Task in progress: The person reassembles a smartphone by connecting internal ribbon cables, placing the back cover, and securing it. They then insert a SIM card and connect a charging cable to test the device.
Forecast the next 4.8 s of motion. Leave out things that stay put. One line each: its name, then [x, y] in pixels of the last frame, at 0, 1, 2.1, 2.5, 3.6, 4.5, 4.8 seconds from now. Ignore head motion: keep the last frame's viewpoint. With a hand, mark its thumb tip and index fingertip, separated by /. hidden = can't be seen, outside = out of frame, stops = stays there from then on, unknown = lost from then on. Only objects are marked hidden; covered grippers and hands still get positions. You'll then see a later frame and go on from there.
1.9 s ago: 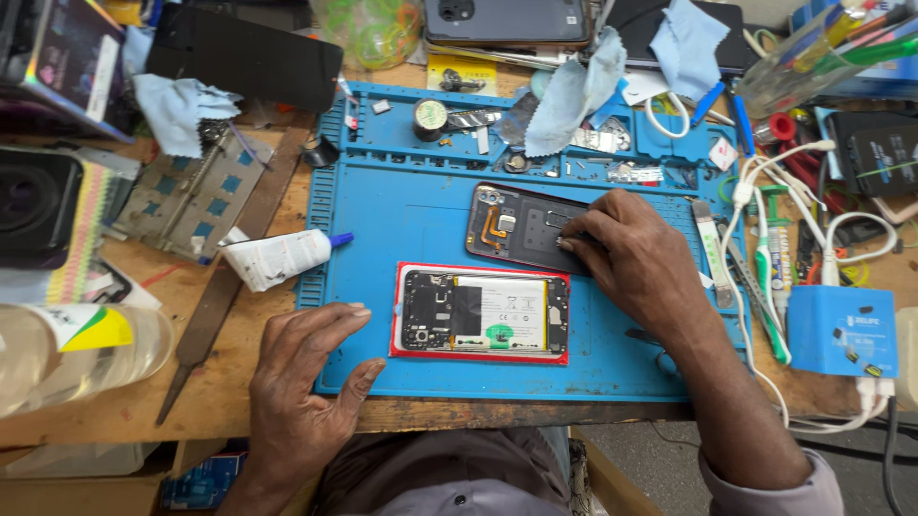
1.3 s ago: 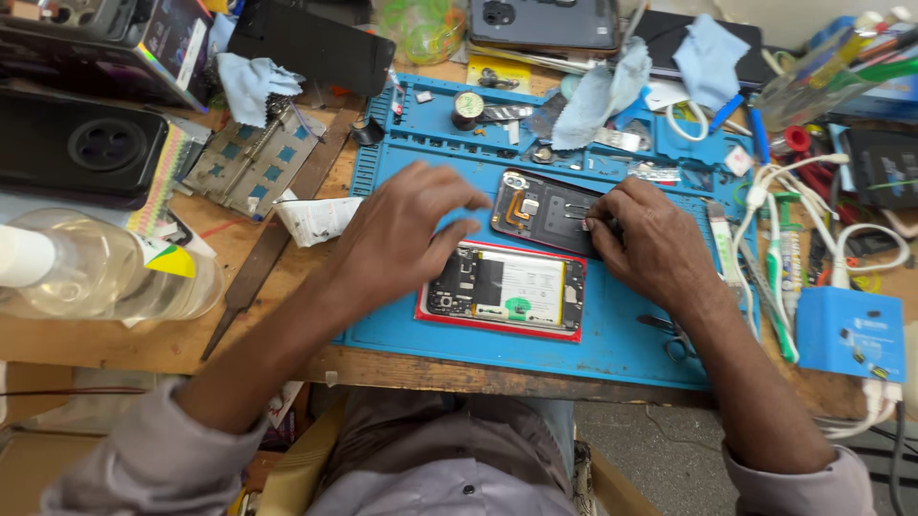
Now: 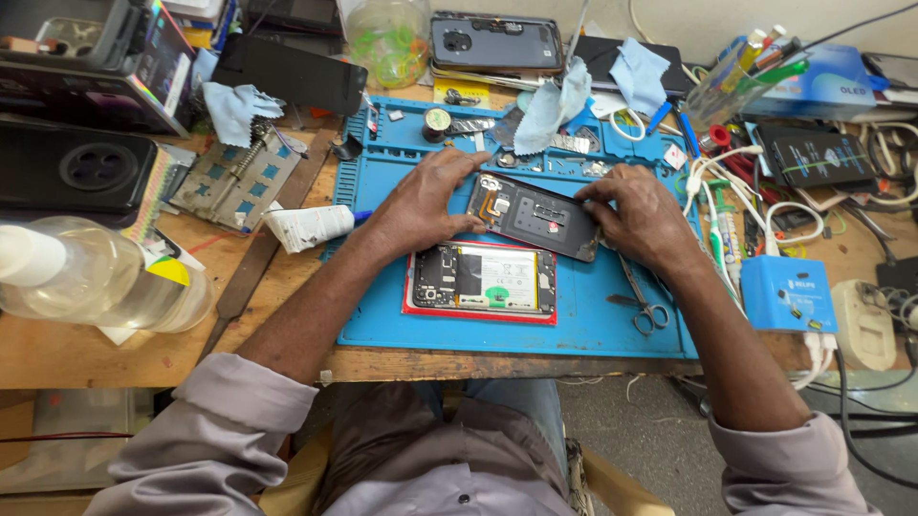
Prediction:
pink phone back cover with black inside: [534, 218] [544, 190] [503, 194] [499, 194] [495, 214] stops
left hand: [482, 234]/[490, 152] [481, 191]/[485, 166] [438, 201]/[442, 163] [438, 201]/[437, 157] [415, 231]/[443, 226] [415, 260]/[433, 259] [410, 261]/[436, 257]
right hand: [593, 210]/[585, 202] [610, 186]/[602, 179] [458, 241]/[465, 237] [447, 246]/[454, 242] [450, 292]/[440, 254] [476, 265]/[459, 244] [477, 271]/[452, 249]

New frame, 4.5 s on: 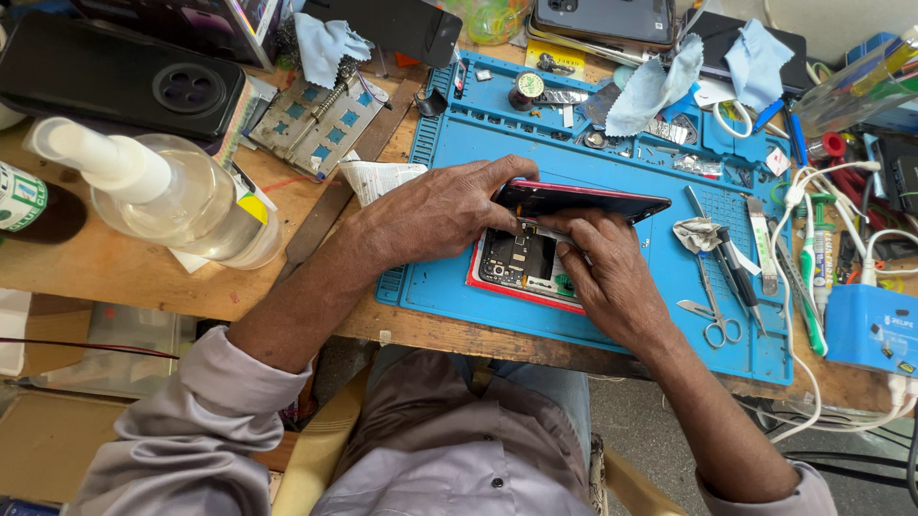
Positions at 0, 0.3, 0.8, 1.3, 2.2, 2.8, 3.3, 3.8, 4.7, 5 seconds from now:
pink phone back cover with black inside: [585, 201] [585, 197] [583, 200] [582, 193] [586, 191] [586, 190] [582, 182] [570, 180] stops
left hand: [493, 232]/[513, 234] [487, 233]/[516, 233] [490, 230]/[524, 230] [490, 233]/[518, 234] [491, 207]/[516, 212] [497, 198]/[530, 154] [502, 202]/[533, 164] [494, 208]/[523, 170] [494, 208]/[517, 173] [494, 209]/[515, 175]
right hand: [557, 248]/[542, 222] [557, 254]/[535, 227] [557, 254]/[530, 227] [569, 252]/[530, 230] [685, 235]/[685, 218] [656, 243]/[660, 237] [547, 235]/[541, 224] [538, 228]/[533, 214] [525, 223]/[527, 215] [525, 228]/[524, 215]

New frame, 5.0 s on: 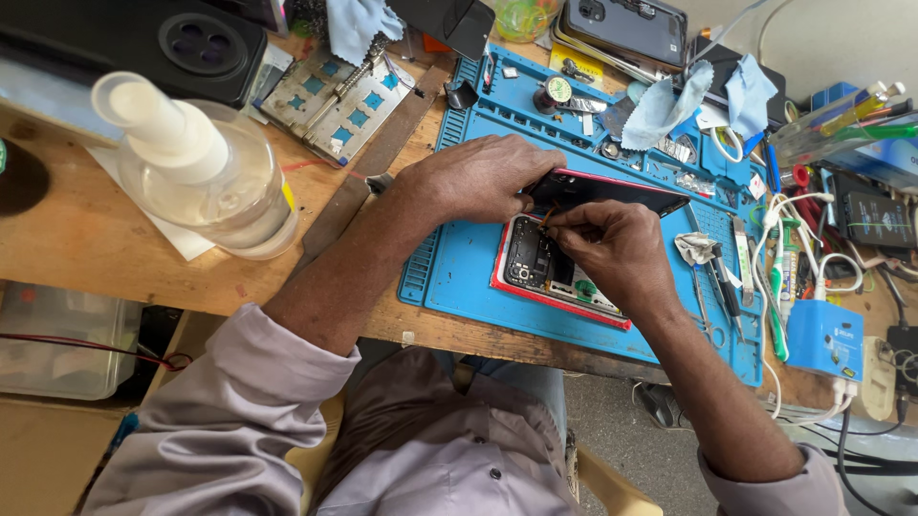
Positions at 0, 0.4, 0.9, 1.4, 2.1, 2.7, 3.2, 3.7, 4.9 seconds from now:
opened smartphone body with red base: [561, 272] [561, 272] [561, 272] [561, 272] [561, 272] [561, 272] [561, 272] [561, 272] [542, 273]
left hand: [525, 213]/[548, 180] [525, 213]/[554, 175] [525, 208]/[549, 180] [523, 202]/[543, 174] [522, 204]/[543, 177] [524, 203]/[542, 175] [525, 203]/[548, 166] [541, 204]/[556, 170] [548, 199]/[570, 166]
right hand: [556, 234]/[553, 220] [560, 231]/[554, 220] [562, 231]/[558, 221] [561, 230]/[561, 220] [556, 232]/[553, 213] [558, 229]/[556, 215] [702, 238]/[697, 221] [740, 307]/[746, 289] [645, 300]/[651, 276]

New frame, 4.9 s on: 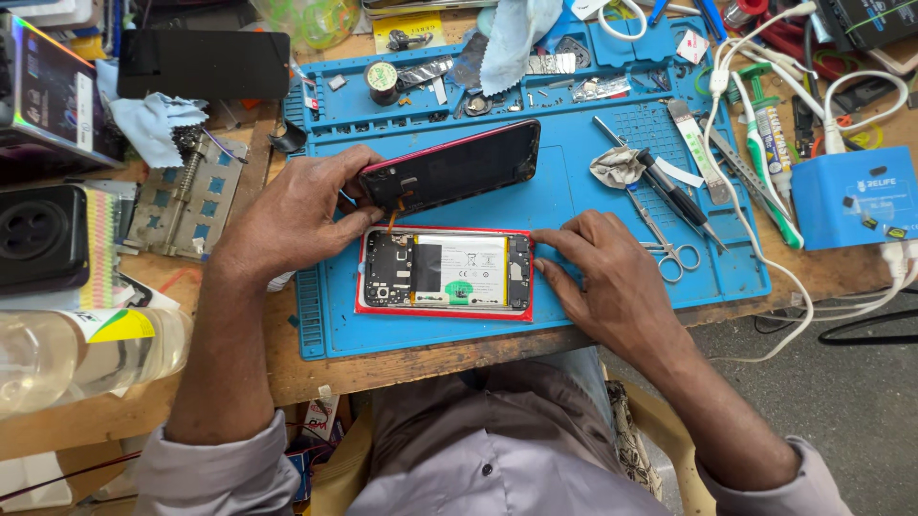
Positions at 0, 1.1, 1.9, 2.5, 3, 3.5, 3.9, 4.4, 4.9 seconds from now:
pink phone back cover with black inside: [450, 168] [448, 226] [440, 234] [430, 223] [426, 198] [401, 201] [391, 195] [393, 195] [403, 200]
black and silver precision screwdriver: [677, 195] [673, 184] [751, 129] [594, 128] [652, 115] [506, 202] [492, 196] [498, 188] [510, 183]
left hand: [380, 214]/[387, 170] [370, 216]/[378, 196] [360, 218]/[367, 198] [361, 215]/[370, 198] [356, 206]/[364, 156] [363, 209]/[367, 144] [363, 210]/[367, 146] [363, 207]/[366, 137] [364, 207]/[361, 138]
right hand: [545, 266]/[542, 238] [686, 189]/[683, 154] [726, 127]/[729, 121] [579, 127]/[601, 107] [651, 118]/[677, 90] [460, 232]/[505, 181] [451, 225]/[482, 171] [456, 215]/[495, 158] [470, 206]/[519, 146]

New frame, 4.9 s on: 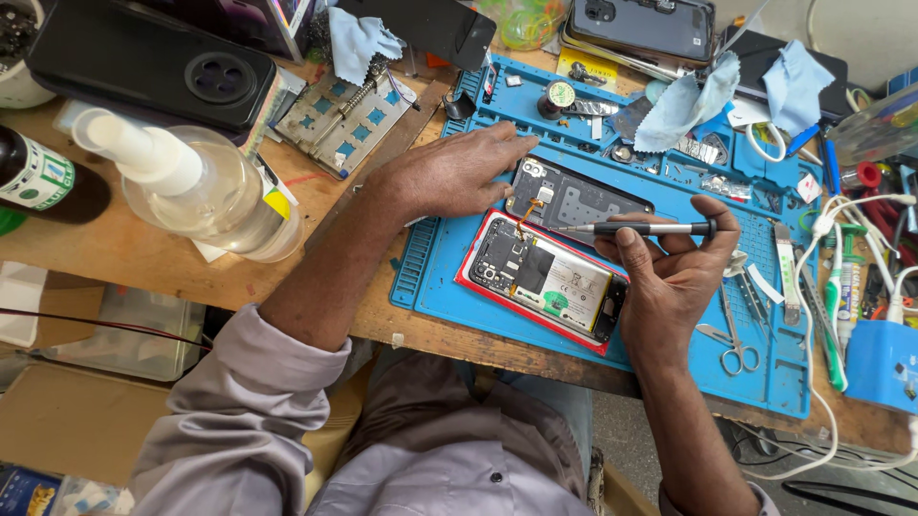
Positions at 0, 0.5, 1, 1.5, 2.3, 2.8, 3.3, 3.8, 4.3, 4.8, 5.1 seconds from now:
black and silver precision screwdriver: [641, 229] [654, 189] [652, 188] [693, 163] [687, 174] [686, 176] [681, 173] [702, 192] [613, 231] [609, 227] [607, 227]
left hand: [508, 193]/[534, 136] [563, 177]/[566, 190] [563, 193]/[554, 199] [557, 126]/[547, 170] [558, 129]/[555, 160] [562, 125]/[549, 164] [563, 134]/[549, 169] [567, 140]/[565, 151] [509, 240]/[504, 205] stops
right hand: [624, 232]/[692, 202] [651, 189]/[709, 155] [651, 188]/[707, 157] [655, 166]/[774, 134] [644, 174]/[762, 151] [644, 179]/[777, 147] [637, 178]/[765, 146] [652, 191]/[795, 159] [581, 235]/[656, 188] [579, 231]/[652, 183] [578, 229]/[648, 183]

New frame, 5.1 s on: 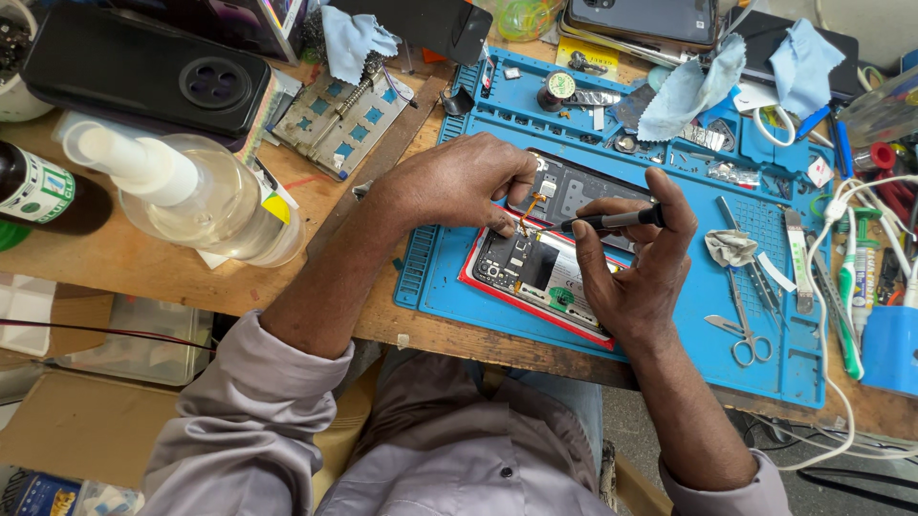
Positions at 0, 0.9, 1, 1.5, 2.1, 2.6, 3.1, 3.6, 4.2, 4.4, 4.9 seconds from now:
pink phone back cover with black inside: [584, 199] [584, 199] [584, 199] [584, 199] [584, 199] [584, 199] [584, 199] [584, 199] [588, 197] [597, 212] [560, 272]
black and silver precision screwdriver: [611, 221] [575, 201] [569, 204] [566, 199] [579, 195] [578, 199] [604, 217] [721, 252] [720, 265] [720, 271] [720, 286]
left hand: [509, 238]/[508, 202] [503, 237]/[516, 187] [503, 241]/[515, 189] [503, 241]/[522, 172] [503, 242]/[523, 169] [500, 244]/[521, 171] [519, 246]/[538, 175] [541, 163]/[545, 143] [556, 127]/[578, 129] [550, 161]/[572, 162] [480, 285]/[500, 279]
right hand: [582, 224]/[653, 175] [549, 216]/[570, 149] [550, 223]/[566, 157] [552, 216]/[567, 151] [557, 208]/[587, 144] [561, 217]/[587, 150] [574, 231]/[612, 159] [704, 262]/[725, 226] [665, 235]/[673, 195] [660, 251]/[666, 216] [597, 355]/[597, 294]

